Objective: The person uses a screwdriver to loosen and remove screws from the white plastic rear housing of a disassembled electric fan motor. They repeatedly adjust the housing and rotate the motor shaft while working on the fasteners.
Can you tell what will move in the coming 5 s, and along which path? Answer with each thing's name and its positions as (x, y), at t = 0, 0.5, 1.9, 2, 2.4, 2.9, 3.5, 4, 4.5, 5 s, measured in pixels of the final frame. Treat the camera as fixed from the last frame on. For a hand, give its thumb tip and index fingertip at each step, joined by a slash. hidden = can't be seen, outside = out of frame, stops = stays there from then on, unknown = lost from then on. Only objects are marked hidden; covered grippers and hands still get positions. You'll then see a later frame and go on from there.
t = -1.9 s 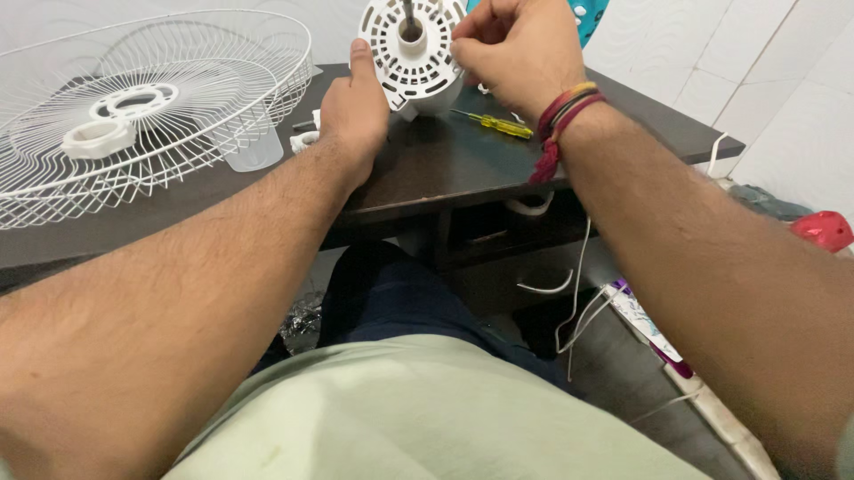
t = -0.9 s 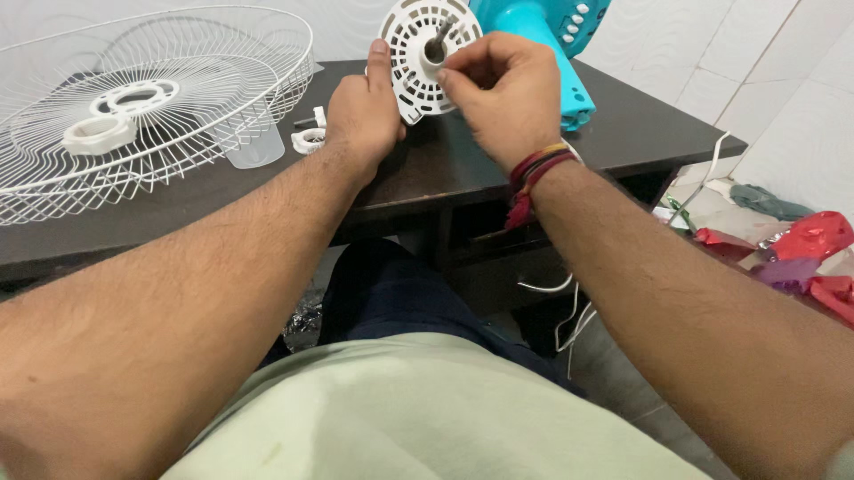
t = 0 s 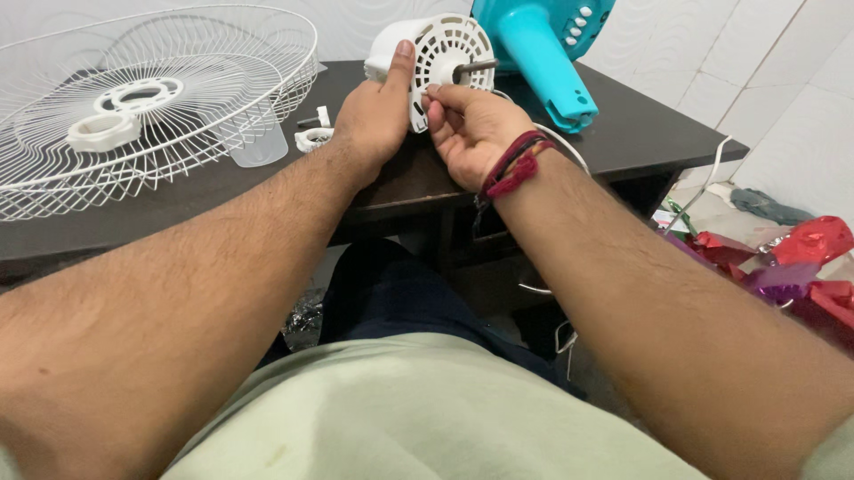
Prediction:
white fan motor with vented housing: (434, 64) (435, 57) (423, 50) (424, 49) (422, 43) (417, 41) (418, 54) stops
yellow screwdriver: hidden hidden hidden hidden hidden hidden (491, 123) (473, 42) (458, 37) (458, 46)
small metal screw: (427, 93) (430, 82) (413, 77) (413, 76) hidden hidden hidden hidden hidden hidden
left hand: (405, 43)/(398, 96) (397, 49)/(421, 89) (373, 50)/(399, 90) (372, 49)/(397, 87) (420, 65)/(424, 88) (411, 70)/(415, 89) (405, 70)/(407, 87) stops
right hand: (435, 85)/(436, 85) (439, 70)/(440, 73) (420, 69)/(426, 76) (418, 71)/(422, 75) (427, 76)/(422, 77) (436, 72)/(429, 76) (505, 128)/(508, 119) (481, 31)/(488, 39) (464, 27)/(471, 27) (459, 31)/(472, 32)

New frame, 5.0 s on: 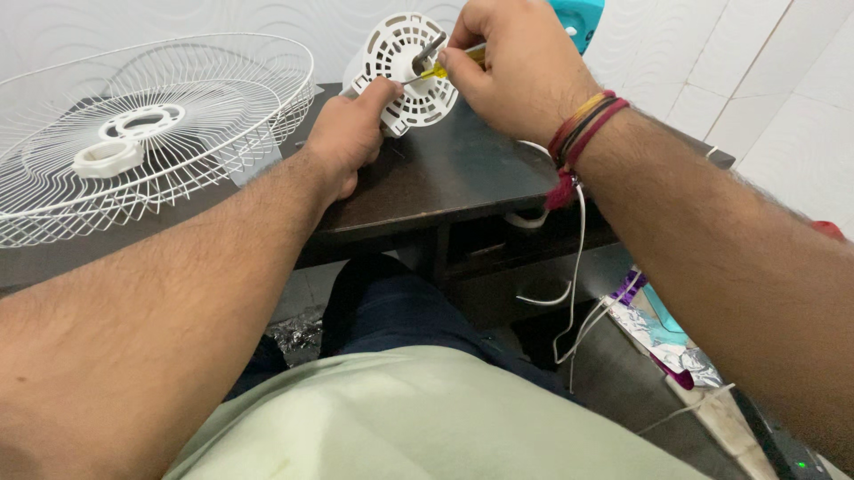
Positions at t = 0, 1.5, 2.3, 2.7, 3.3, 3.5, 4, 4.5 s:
yellow screwdriver: (439, 71) (423, 75) (452, 104) (451, 108) (449, 103) (449, 104) (447, 92) (452, 107)
right hand: (444, 53)/(458, 53) (435, 68)/(445, 64) (433, 98)/(446, 94) (442, 106)/(446, 97) (438, 104)/(446, 98) (439, 103)/(445, 97) (436, 89)/(442, 87) (441, 101)/(447, 99)

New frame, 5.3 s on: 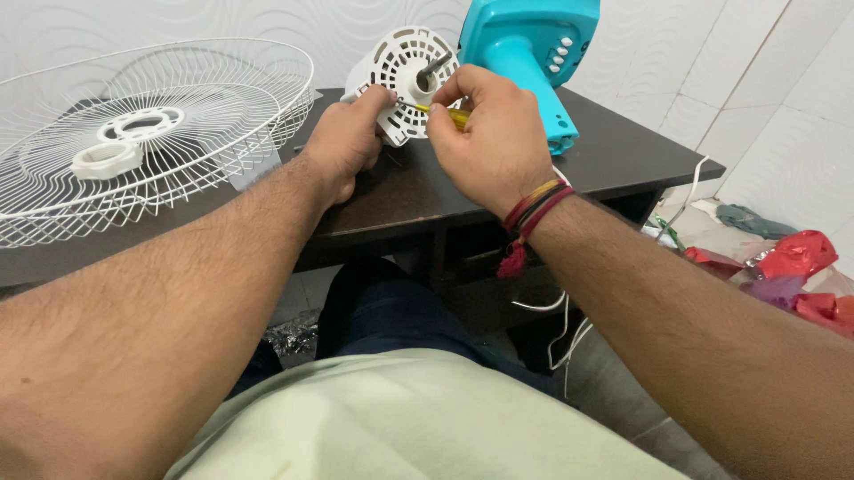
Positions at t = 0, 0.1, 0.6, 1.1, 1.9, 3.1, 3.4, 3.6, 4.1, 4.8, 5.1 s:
yellow screwdriver: (451, 115) (451, 116) (450, 117) (449, 113) (433, 109) (430, 86) (428, 89) (426, 105) (466, 106) (459, 80) (465, 90)
left hand: (388, 97)/(395, 115) (388, 98)/(396, 118) (390, 99)/(398, 119) (393, 99)/(398, 117) (401, 100)/(406, 122) (358, 68)/(379, 109) (359, 74)/(378, 112) (362, 75)/(380, 112) (363, 77)/(384, 112) (372, 79)/(393, 111) (379, 84)/(395, 119)
right hand: (437, 112)/(442, 106) (435, 109)/(441, 106) (436, 113)/(444, 110) (439, 108)/(445, 110) (442, 107)/(438, 106) (428, 58)/(453, 65) (432, 64)/(451, 70) (428, 82)/(443, 87) (425, 110)/(436, 125) (413, 92)/(424, 98) (414, 102)/(422, 108)

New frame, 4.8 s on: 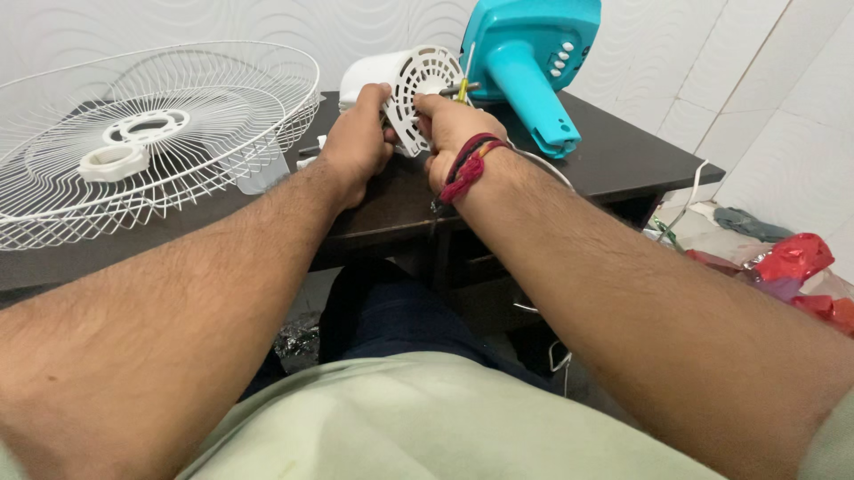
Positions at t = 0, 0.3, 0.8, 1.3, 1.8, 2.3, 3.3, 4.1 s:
white fan motor with vented housing: (407, 93) (403, 99) (409, 99) (410, 90) (414, 84) (415, 81) (414, 80) (410, 75)
yellow screwdriver: (464, 88) (469, 98) (467, 94) (495, 104) (494, 103) (479, 84) (505, 89) (475, 104)
left hand: (380, 87)/(400, 118) (387, 92)/(401, 126) (387, 88)/(406, 127) (360, 91)/(382, 113) (358, 71)/(386, 122) (351, 71)/(400, 114) (368, 95)/(388, 117) (368, 74)/(380, 126)
right hand: (420, 100)/(430, 105) (420, 110)/(428, 115) (423, 114)/(430, 119) (434, 131)/(445, 128) (431, 119)/(444, 118) (422, 111)/(428, 110) (444, 111)/(452, 112) (416, 135)/(431, 134)

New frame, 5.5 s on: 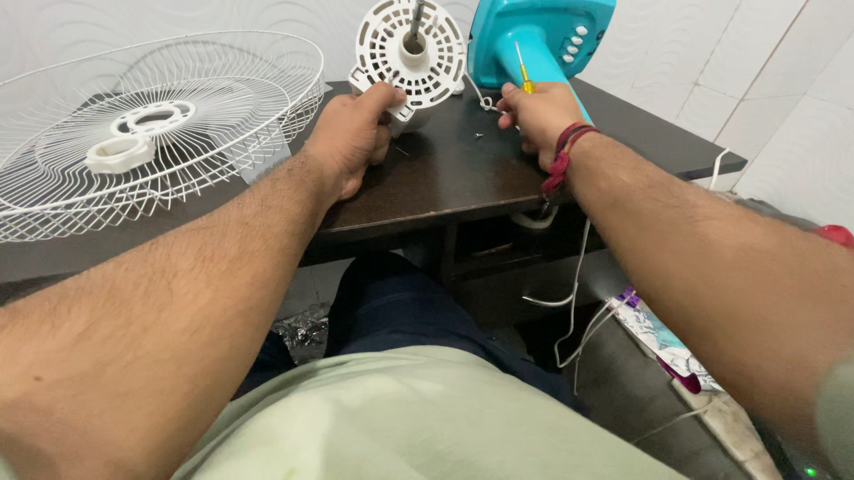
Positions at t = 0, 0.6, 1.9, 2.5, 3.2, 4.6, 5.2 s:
yellow screwdriver: (526, 83) (461, 96) (450, 108) (459, 108) (453, 111) (462, 106) (460, 110)
left hand: (397, 93)/(395, 110) (396, 90)/(394, 113) (385, 83)/(375, 105) (394, 94)/(389, 115) (391, 95)/(376, 120) (411, 103)/(400, 136) (399, 97)/(385, 126)
right hand: (504, 89)/(502, 106) (410, 122)/(411, 120) (450, 36)/(424, 82) (482, 43)/(442, 85) (450, 53)/(428, 84) (458, 51)/(442, 83) (459, 48)/(443, 96)

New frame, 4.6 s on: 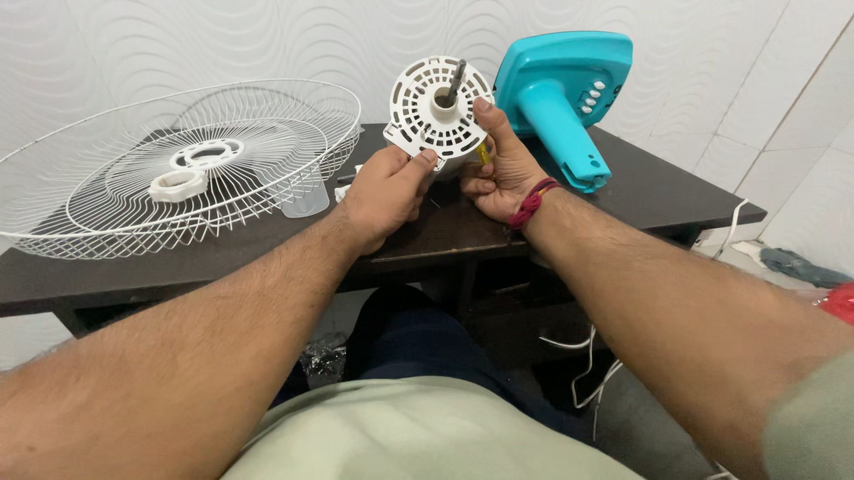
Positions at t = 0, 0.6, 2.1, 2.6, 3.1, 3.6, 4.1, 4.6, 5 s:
white fan motor with vented housing: (440, 111) (425, 107) (439, 117) (437, 118) (439, 119) (449, 126) (449, 125) (444, 127) (444, 120)
yellow screwdriver: (483, 153) (481, 155) hidden hidden (532, 185) hidden hidden hidden hidden
small metal screw: hidden hidden hidden hidden (487, 118) (475, 111) (470, 113) (462, 118) (432, 137)
left hand: (433, 152)/(421, 182) (422, 144)/(407, 171) (421, 152)/(410, 168) (407, 143)/(405, 166) (382, 115)/(420, 160) (390, 111)/(402, 172) (390, 108)/(395, 170) (403, 119)/(405, 167) (403, 115)/(406, 168)
right hand: (480, 103)/(464, 131) (481, 99)/(464, 141) (517, 174)/(500, 175) (506, 194)/(507, 189) (495, 118)/(490, 122) (484, 101)/(481, 103) (476, 123)/(474, 119) (467, 128)/(467, 121) (438, 151)/(433, 142)

